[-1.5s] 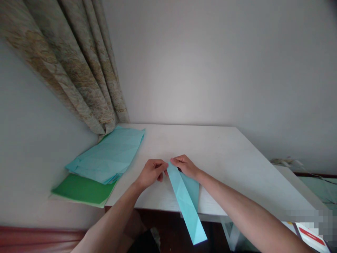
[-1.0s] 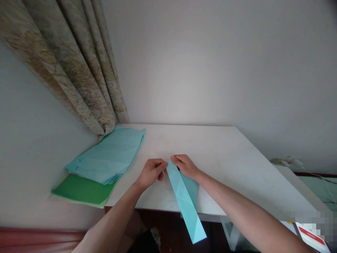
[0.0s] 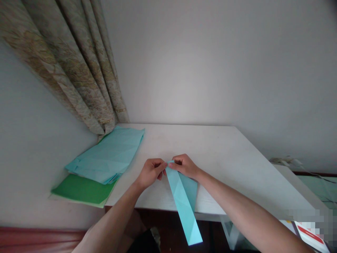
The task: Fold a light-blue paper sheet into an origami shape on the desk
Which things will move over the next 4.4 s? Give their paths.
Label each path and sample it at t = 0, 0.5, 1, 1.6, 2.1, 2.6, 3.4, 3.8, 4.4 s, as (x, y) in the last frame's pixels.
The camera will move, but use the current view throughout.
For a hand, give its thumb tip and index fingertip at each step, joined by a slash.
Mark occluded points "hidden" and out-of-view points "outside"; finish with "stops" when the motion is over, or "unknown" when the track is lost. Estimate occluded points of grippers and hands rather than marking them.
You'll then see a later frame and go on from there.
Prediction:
folded light-blue origami paper: (182, 195) (178, 183) (181, 163) (180, 165) (174, 173) (172, 175) (169, 179) (169, 179) (165, 168)
left hand: (168, 163)/(166, 174) (175, 171)/(167, 181) (172, 179)/(160, 187) (173, 183)/(160, 185) (173, 169)/(163, 176) (170, 167)/(164, 175) (170, 172)/(163, 177) (171, 172)/(163, 177) (166, 158)/(163, 167)
right hand: (169, 162)/(179, 169) (176, 150)/(184, 159) (191, 139)/(194, 150) (189, 140)/(192, 150) (180, 146)/(185, 155) (170, 158)/(177, 161) (180, 146)/(180, 160) (180, 145)/(181, 159) (168, 162)/(173, 167)

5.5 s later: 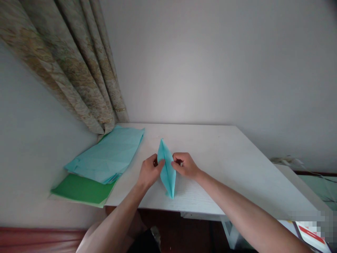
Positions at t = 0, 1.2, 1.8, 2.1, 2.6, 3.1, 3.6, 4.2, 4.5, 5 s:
folded light-blue origami paper: (167, 167) (168, 163) (167, 163) (164, 163) (167, 162) (169, 159) (166, 155) (166, 154) (161, 152) (166, 144)
left hand: (163, 160)/(160, 167) (155, 158)/(159, 153) (151, 160)/(159, 154) (149, 157)/(157, 152) (157, 158)/(160, 155) (163, 164)/(168, 160) (161, 159)/(162, 159) (160, 159)/(162, 160) (157, 156)/(159, 157) (158, 151)/(154, 150)
right hand: (172, 163)/(178, 167) (176, 156)/(174, 156) (181, 164)/(169, 153) (182, 165)/(167, 156) (171, 158)/(167, 148) (171, 158)/(172, 143) (169, 162)/(170, 146) (167, 167)/(166, 160) (169, 158)/(172, 163) (171, 154)/(176, 158)

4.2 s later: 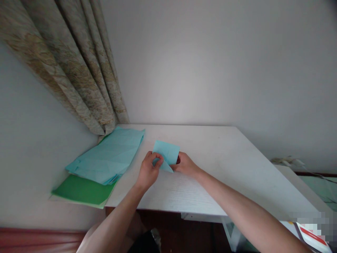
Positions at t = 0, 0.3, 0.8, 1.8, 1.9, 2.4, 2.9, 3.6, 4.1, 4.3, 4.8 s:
folded light-blue origami paper: (166, 155) (161, 153) (166, 145) (164, 146) (165, 146) (166, 148) (169, 164) (170, 166) (171, 170) stops
left hand: (161, 160)/(162, 161) (157, 157)/(159, 157) (158, 152)/(154, 151) (161, 154)/(160, 155) (162, 155)/(161, 156) (162, 156)/(161, 157) (159, 160)/(158, 157) (155, 165)/(163, 160) (164, 162)/(165, 161) stops
right hand: (167, 168)/(166, 161) (169, 159)/(172, 164) (171, 154)/(176, 158) (168, 161)/(167, 160) (169, 161)/(167, 161) (169, 160)/(168, 160) (180, 145)/(173, 152) (172, 155)/(171, 153) (170, 158)/(169, 158) stops

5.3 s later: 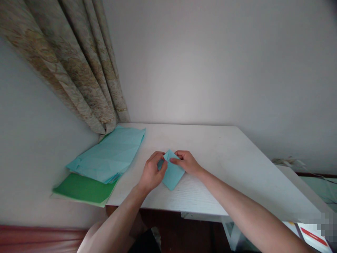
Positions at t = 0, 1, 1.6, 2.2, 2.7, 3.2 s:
left hand: (165, 161)/(166, 162) (167, 162)/(168, 161) (166, 162)/(171, 154) (164, 160)/(167, 151) stops
right hand: (170, 160)/(173, 162) (175, 153)/(179, 162) (173, 160)/(175, 164) (174, 154)/(171, 151) (173, 155)/(170, 152) (172, 156)/(169, 152)

